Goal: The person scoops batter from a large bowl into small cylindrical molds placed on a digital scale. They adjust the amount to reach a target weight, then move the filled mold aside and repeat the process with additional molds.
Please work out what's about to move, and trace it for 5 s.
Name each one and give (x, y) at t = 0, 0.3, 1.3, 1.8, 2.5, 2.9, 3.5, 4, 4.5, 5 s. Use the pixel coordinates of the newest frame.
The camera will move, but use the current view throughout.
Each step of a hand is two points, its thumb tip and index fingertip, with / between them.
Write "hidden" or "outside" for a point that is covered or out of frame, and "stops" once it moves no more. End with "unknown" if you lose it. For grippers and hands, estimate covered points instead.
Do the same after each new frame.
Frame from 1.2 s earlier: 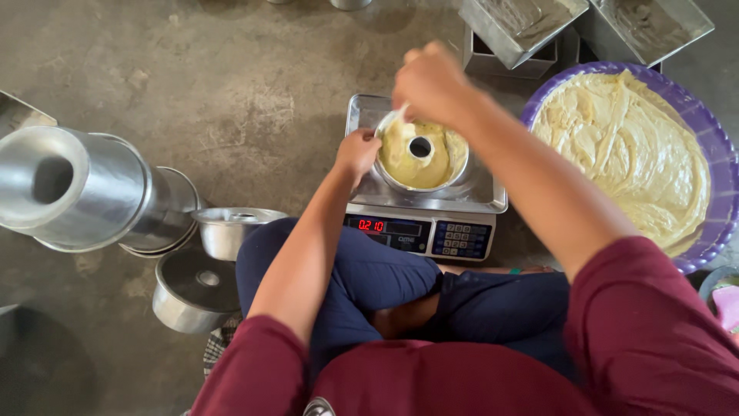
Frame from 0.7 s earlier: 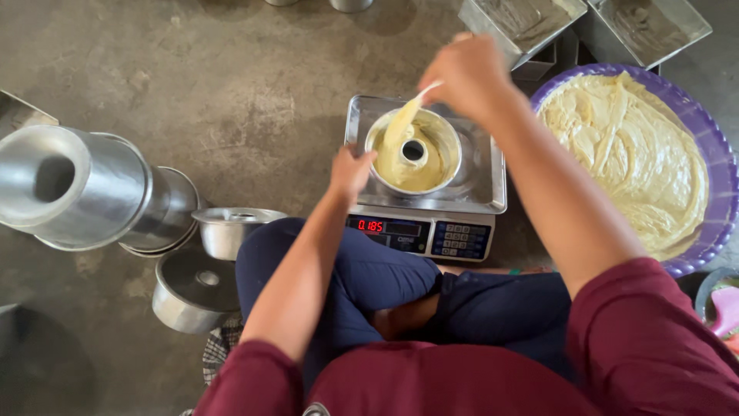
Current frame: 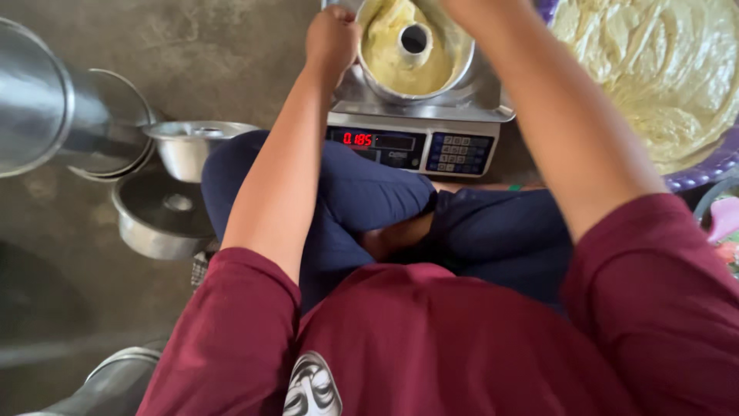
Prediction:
round metal tube mold with batter: (416, 44) (423, 97) (423, 64) (425, 87) (459, 179) (463, 205) (463, 211) stops
white plastic batter spoon: (401, 14) (444, 63) hidden hidden (516, 158) (519, 191) (524, 200) stops
left hand: (358, 38)/(358, 40) (378, 120)/(371, 115) (380, 80)/(372, 74) (387, 70)/(393, 75) (411, 198)/(407, 198) (414, 219)/(409, 219) (416, 225)/(410, 224) stops
right hand: (450, 22)/(465, 19) (469, 45)/(480, 49) unknown

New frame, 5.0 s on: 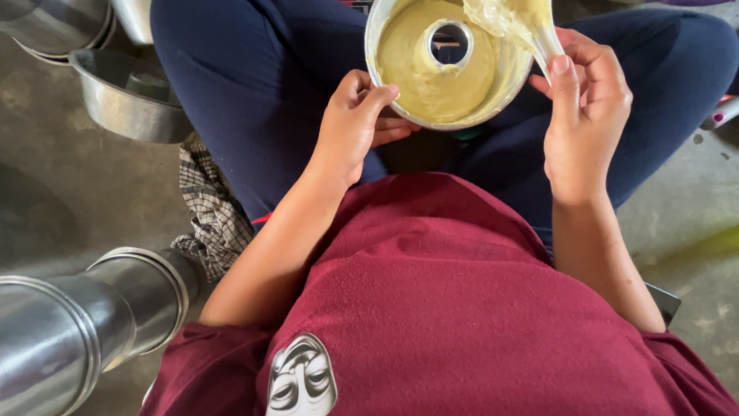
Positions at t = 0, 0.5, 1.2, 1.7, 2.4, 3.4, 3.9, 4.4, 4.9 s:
round metal tube mold with batter: (448, 54) outside outside outside outside hidden hidden hidden hidden
white plastic batter spoon: (529, 23) outside outside outside outside outside outside outside outside
left hand: (390, 85)/(387, 88) (367, 45)/(363, 50) outside outside outside outside outside outside outside
right hand: (560, 53)/(554, 41) outside outside outside outside (391, 79)/(394, 44) outside outside outside

